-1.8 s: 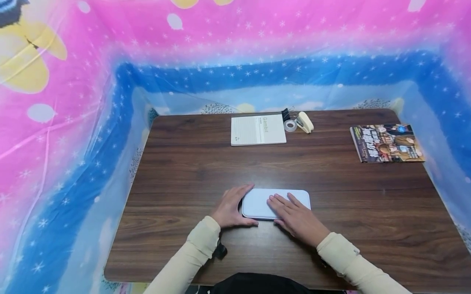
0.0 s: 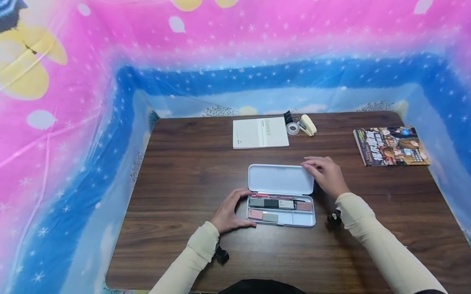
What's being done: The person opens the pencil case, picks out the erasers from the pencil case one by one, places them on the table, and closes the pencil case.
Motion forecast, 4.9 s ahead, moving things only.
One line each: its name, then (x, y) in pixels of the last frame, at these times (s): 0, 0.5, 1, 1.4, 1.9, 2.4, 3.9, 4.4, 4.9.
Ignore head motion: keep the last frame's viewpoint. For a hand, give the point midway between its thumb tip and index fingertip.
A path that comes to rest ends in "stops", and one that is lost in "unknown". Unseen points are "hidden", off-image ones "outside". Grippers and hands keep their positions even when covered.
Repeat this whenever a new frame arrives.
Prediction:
dusty pink eraser: (304, 206) (304, 206) (304, 206) (304, 206) (305, 203) (305, 204) (321, 157) stops
right hand: (296, 165) (297, 165) (300, 164) (304, 194) (301, 201) (300, 202) (315, 154) stops

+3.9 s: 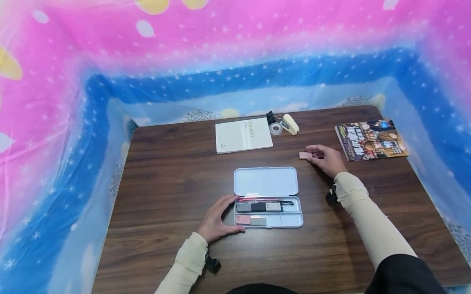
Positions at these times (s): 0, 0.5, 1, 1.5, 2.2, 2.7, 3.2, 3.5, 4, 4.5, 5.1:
off-white printed eraser: (273, 206) (273, 206) (273, 206) (273, 205) (273, 205) (310, 169) (322, 154) stops
right hand: (300, 153) (300, 153) (301, 157) (272, 202) (271, 202) (306, 167) (316, 151) (316, 151) (319, 152) (270, 187) (255, 204)

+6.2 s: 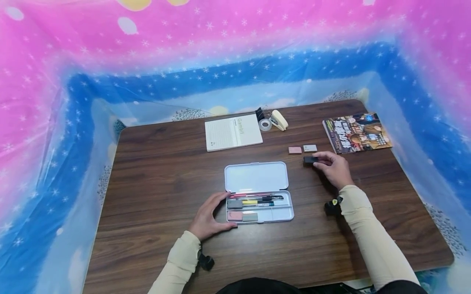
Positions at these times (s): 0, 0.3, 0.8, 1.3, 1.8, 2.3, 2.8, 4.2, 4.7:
dark gray eraser: (235, 203) (235, 203) (235, 203) (235, 203) (235, 203) (234, 203) (234, 203) (316, 169) (316, 169)
right hand: (305, 159) (306, 157) (307, 157) (309, 152) (254, 185) (232, 201) (232, 201) (310, 166) (310, 165)

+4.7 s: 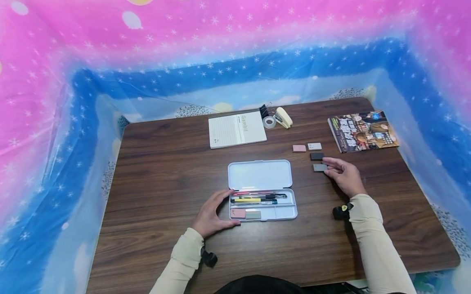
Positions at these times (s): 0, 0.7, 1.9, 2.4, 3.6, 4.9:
light gray eraser: (253, 215) (253, 215) (255, 213) (306, 180) (322, 180) (322, 179)
right hand: (315, 163) (284, 175) (254, 209) (301, 179) (317, 177) (235, 211)

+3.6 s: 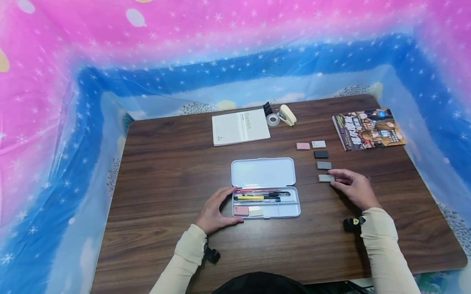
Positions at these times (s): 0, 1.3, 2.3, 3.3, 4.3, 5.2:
pink printed eraser: (241, 210) (241, 210) (294, 177) (347, 157) stops
right hand: (321, 175) (238, 209) (292, 177) (341, 155) (268, 191) (252, 209)

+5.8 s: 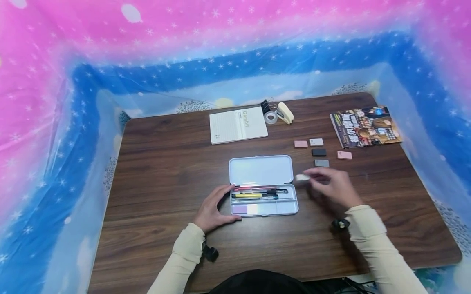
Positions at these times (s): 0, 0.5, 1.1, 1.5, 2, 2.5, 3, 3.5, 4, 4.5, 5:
small white eraser: (302, 177) (345, 166) stops
purple eraser: (239, 209) (239, 209) (239, 209) (239, 209) (239, 209) (239, 208) (242, 207) (338, 174) (344, 175) stops
right hand: (300, 177) (339, 165) (340, 163) (330, 160) (245, 203) (236, 206) (243, 202) (332, 174) (340, 172) (341, 169) (291, 160)

